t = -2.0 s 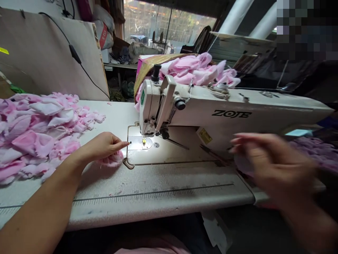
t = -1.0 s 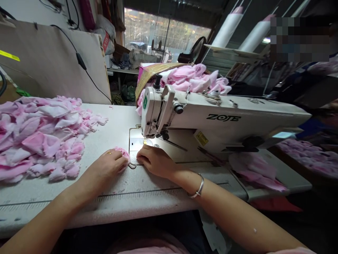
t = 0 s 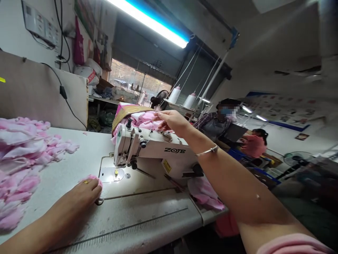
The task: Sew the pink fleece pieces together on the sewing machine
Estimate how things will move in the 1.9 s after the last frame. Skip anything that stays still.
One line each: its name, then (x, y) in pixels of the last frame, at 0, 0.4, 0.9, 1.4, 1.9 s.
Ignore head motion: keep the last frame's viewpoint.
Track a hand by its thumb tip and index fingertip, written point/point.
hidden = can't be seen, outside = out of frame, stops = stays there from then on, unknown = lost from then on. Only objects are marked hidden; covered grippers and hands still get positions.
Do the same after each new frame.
small pink fleece piece: (94, 181) (96, 178) (108, 170) (111, 168) (111, 168)
bobbin with white thread: hidden hidden hidden (182, 86) (184, 102)
left hand: (89, 200)/(100, 201) (95, 189)/(101, 194) (109, 183)/(114, 183) (113, 182)/(119, 180) (116, 180)/(119, 179)
right hand: (157, 114)/(154, 118) (167, 99)/(157, 102) (181, 88)/(174, 88) (182, 87)/(175, 86) (182, 100)/(178, 102)

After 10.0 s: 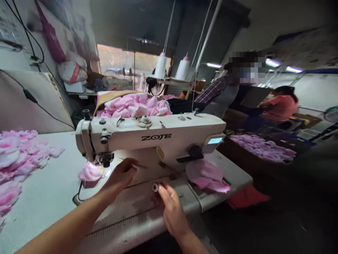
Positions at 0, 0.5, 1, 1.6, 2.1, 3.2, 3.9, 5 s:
empty metal bobbin: (155, 188) (154, 190) (162, 194) (164, 196) (171, 165) hidden hidden hidden
dark thread scissors: (169, 168) (169, 168) (171, 173) (162, 176) (154, 179) stops
right hand: (158, 185)/(152, 185) (158, 184)/(150, 186) (167, 189)/(155, 188) (170, 193)/(156, 195) (176, 162)/(164, 166) (137, 96)/(146, 102) unknown

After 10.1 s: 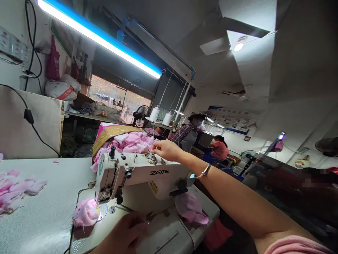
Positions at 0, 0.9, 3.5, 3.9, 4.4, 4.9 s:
right hand: (153, 151)/(154, 153) (157, 154)/(157, 156) (151, 151)/(153, 153) (157, 157)/(152, 155) (159, 155)/(156, 159) (159, 154)/(155, 157)

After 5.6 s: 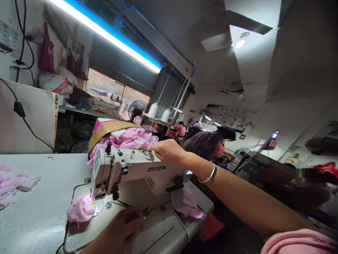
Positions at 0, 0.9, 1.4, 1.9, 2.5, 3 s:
dark thread scissors: (147, 210) (147, 210) (146, 207) (162, 201) (170, 208) (170, 208)
right hand: (155, 151)/(149, 151) (159, 163)/(152, 156) (143, 213)/(138, 222) (161, 198)/(159, 196) (155, 200)/(149, 198) (146, 201)/(140, 198)

